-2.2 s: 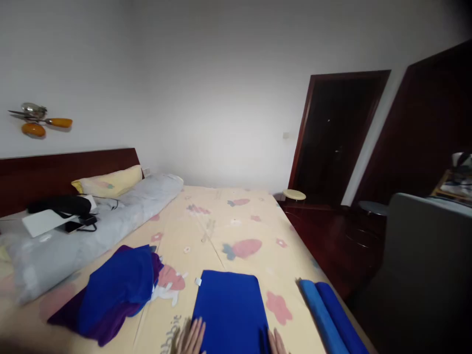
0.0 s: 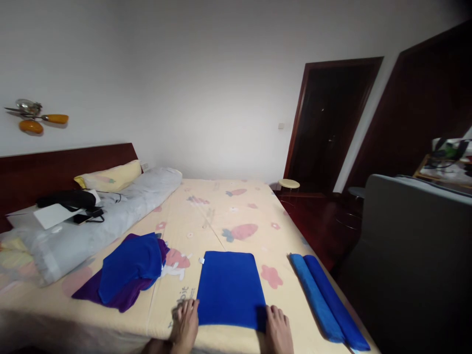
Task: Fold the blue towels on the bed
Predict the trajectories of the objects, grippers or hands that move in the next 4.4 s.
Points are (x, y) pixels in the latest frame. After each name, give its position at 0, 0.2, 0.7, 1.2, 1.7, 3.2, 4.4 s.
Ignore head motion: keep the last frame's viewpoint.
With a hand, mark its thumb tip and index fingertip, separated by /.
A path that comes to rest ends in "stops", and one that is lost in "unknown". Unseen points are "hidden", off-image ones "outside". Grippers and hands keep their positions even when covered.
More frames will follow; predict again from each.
left hand: (193, 314)/(200, 303) (223, 327)/(233, 305) (198, 328)/(207, 308) (192, 338)/(206, 329) (197, 307)/(197, 307) (198, 334)/(208, 315) (209, 321)/(219, 304)
right hand: (271, 320)/(263, 309) (239, 330)/(230, 312) (264, 335)/(258, 317) (270, 343)/(260, 334) (269, 317)/(265, 311) (262, 340)/(257, 320) (251, 331)/(241, 311)

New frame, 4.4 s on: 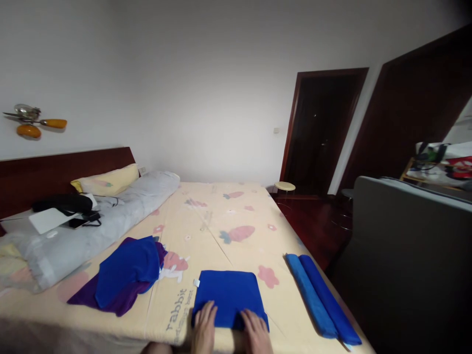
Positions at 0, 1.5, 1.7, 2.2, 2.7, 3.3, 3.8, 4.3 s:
blue towel: (229, 299) (228, 306) (228, 304) (229, 304) (229, 303) (228, 312) (230, 306) (227, 305)
left hand: (206, 322)/(217, 305) (191, 314)/(193, 308) (202, 320)/(209, 303) (197, 326)/(203, 303) (223, 329)/(227, 304) (189, 329)/(202, 315) (200, 308)/(205, 289) (206, 319)/(212, 295)
right hand: (248, 331)/(238, 311) (263, 314)/(260, 307) (251, 316)/(247, 302) (258, 329)/(258, 308) (236, 326)/(234, 307) (265, 330)/(256, 315) (256, 307)/(253, 296) (244, 319)/(241, 298)

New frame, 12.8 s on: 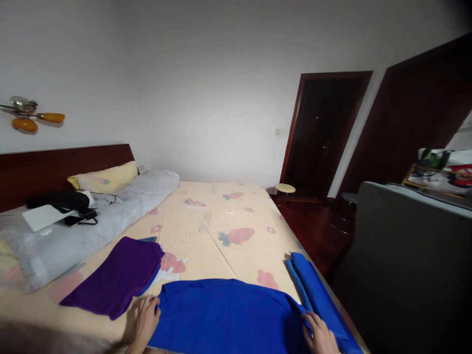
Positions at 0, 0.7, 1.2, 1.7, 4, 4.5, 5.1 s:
blue towel: (230, 317) (224, 310) (227, 305) (227, 296) (226, 298) (225, 294) (225, 294)
left hand: (155, 309)/(160, 301) (167, 282)/(170, 281) unknown
right hand: (303, 325)/(299, 315) (288, 307)/(280, 298) (288, 285)/(286, 284) (283, 263)/(282, 266) unknown

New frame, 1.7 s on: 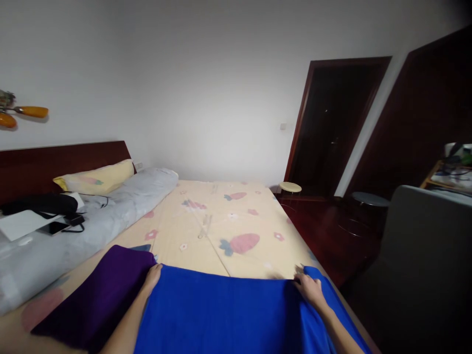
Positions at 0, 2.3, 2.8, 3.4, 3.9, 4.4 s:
left hand: (165, 262)/(163, 265) (152, 333)/(156, 323) (187, 339)/(184, 317) (217, 335)/(223, 311) (174, 338)/(172, 316) (196, 321)/(203, 298)

